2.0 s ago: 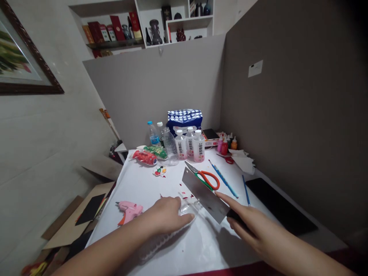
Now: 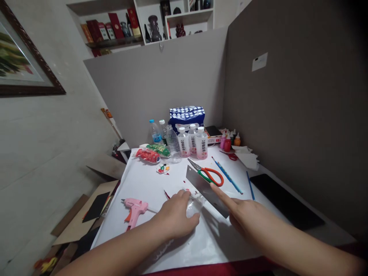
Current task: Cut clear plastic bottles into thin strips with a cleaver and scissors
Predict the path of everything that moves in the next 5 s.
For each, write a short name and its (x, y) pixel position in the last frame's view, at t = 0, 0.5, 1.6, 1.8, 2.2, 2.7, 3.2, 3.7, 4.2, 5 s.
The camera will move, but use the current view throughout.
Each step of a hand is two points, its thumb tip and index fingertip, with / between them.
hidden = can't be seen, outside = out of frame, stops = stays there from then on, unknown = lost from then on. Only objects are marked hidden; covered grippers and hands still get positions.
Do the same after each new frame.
steel cleaver: (209, 192) (209, 189) (199, 182) (193, 177) (207, 180) (202, 187) (203, 187) (203, 186) (189, 177) (187, 173)
left hand: (198, 214)/(191, 193) (196, 213)/(190, 190) (199, 212)/(190, 200) (198, 209)/(188, 202) (199, 208)/(187, 202) (200, 209)/(190, 201) (199, 209)/(190, 196) (198, 207)/(187, 203) (197, 207)/(187, 203) (196, 212)/(187, 204)
right hand: (241, 220)/(211, 186) (240, 215)/(215, 183) (227, 203)/(202, 177) (218, 198)/(196, 174) (234, 202)/(213, 173) (234, 210)/(206, 182) (235, 210)/(206, 182) (235, 210)/(205, 181) (221, 198)/(193, 174) (215, 194)/(189, 170)

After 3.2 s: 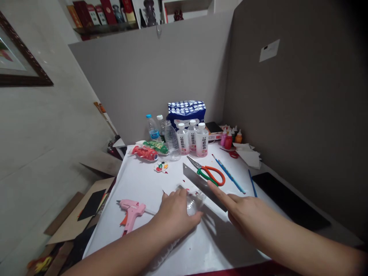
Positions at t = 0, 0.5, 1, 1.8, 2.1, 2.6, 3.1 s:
steel cleaver: (205, 188) (205, 187) (190, 177) (187, 173) (206, 192) (187, 174) (217, 203)
left hand: (201, 212)/(190, 197) (200, 209)/(187, 205) stops
right hand: (240, 214)/(209, 183) (240, 214)/(208, 182) (224, 200)/(194, 175) (219, 196)/(190, 170) (246, 228)/(210, 191) (216, 197)/(189, 170) (260, 244)/(221, 197)

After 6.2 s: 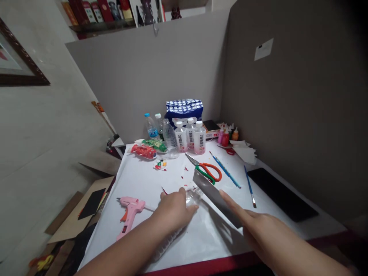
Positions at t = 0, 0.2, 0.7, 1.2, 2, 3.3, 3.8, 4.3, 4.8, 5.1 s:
steel cleaver: (217, 199) (231, 194) (210, 185) (209, 187) (198, 183) (188, 175) (203, 188) (204, 187) (185, 173) (205, 188)
left hand: (196, 204)/(185, 199) (196, 204)/(186, 199) (198, 201)/(184, 199) (194, 194)/(184, 200) (196, 201)/(187, 196) (194, 201)/(185, 200) (197, 205)/(187, 199) stops
right hand: (252, 227)/(220, 190) (264, 222)/(238, 186) (240, 209)/(217, 179) (239, 209)/(214, 180) (230, 201)/(198, 175) (217, 196)/(191, 170) (238, 214)/(204, 182) (239, 216)/(206, 185) (213, 192)/(187, 168) (239, 216)/(206, 185)

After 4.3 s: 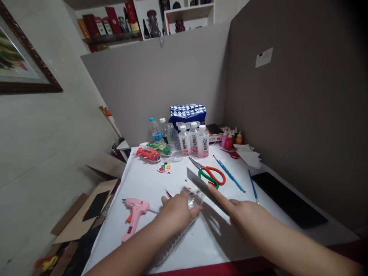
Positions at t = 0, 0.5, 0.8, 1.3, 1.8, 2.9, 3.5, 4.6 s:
steel cleaver: (207, 190) (188, 176) (208, 191) (191, 176) (204, 187) hidden (212, 189) (213, 195)
right hand: (243, 220)/(210, 188) (216, 195)/(191, 171) (243, 219)/(209, 188) (217, 196)/(193, 172) (237, 213)/(205, 182) unknown

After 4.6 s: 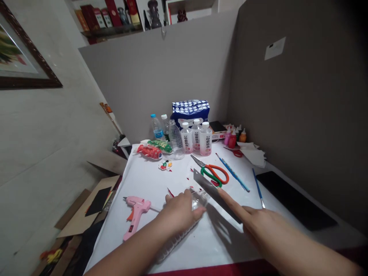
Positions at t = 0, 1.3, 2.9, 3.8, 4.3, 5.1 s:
steel cleaver: (217, 195) (196, 176) hidden (207, 187) (212, 192) (220, 202)
right hand: (256, 228)/(219, 190) (224, 200)/(199, 173) unknown

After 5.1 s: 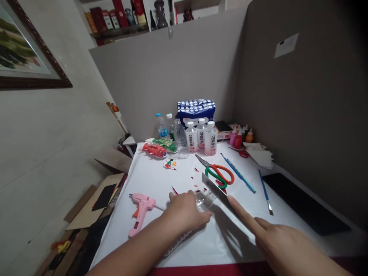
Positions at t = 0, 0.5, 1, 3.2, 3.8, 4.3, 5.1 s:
steel cleaver: (225, 202) (195, 171) hidden (227, 198) (224, 197) (201, 173) (231, 205)
clear ribbed plastic bottle: (187, 221) (187, 223) (186, 222) (187, 221) (189, 222) (187, 221) (183, 232)
left hand: (211, 212)/(195, 203) (206, 211)/(195, 203) (210, 211)/(195, 201) (210, 212)/(195, 202) (212, 211)/(196, 204) (209, 210)/(196, 201) (208, 227)/(195, 199)
right hand: (274, 243)/(228, 196) (225, 193)/(198, 169) unknown

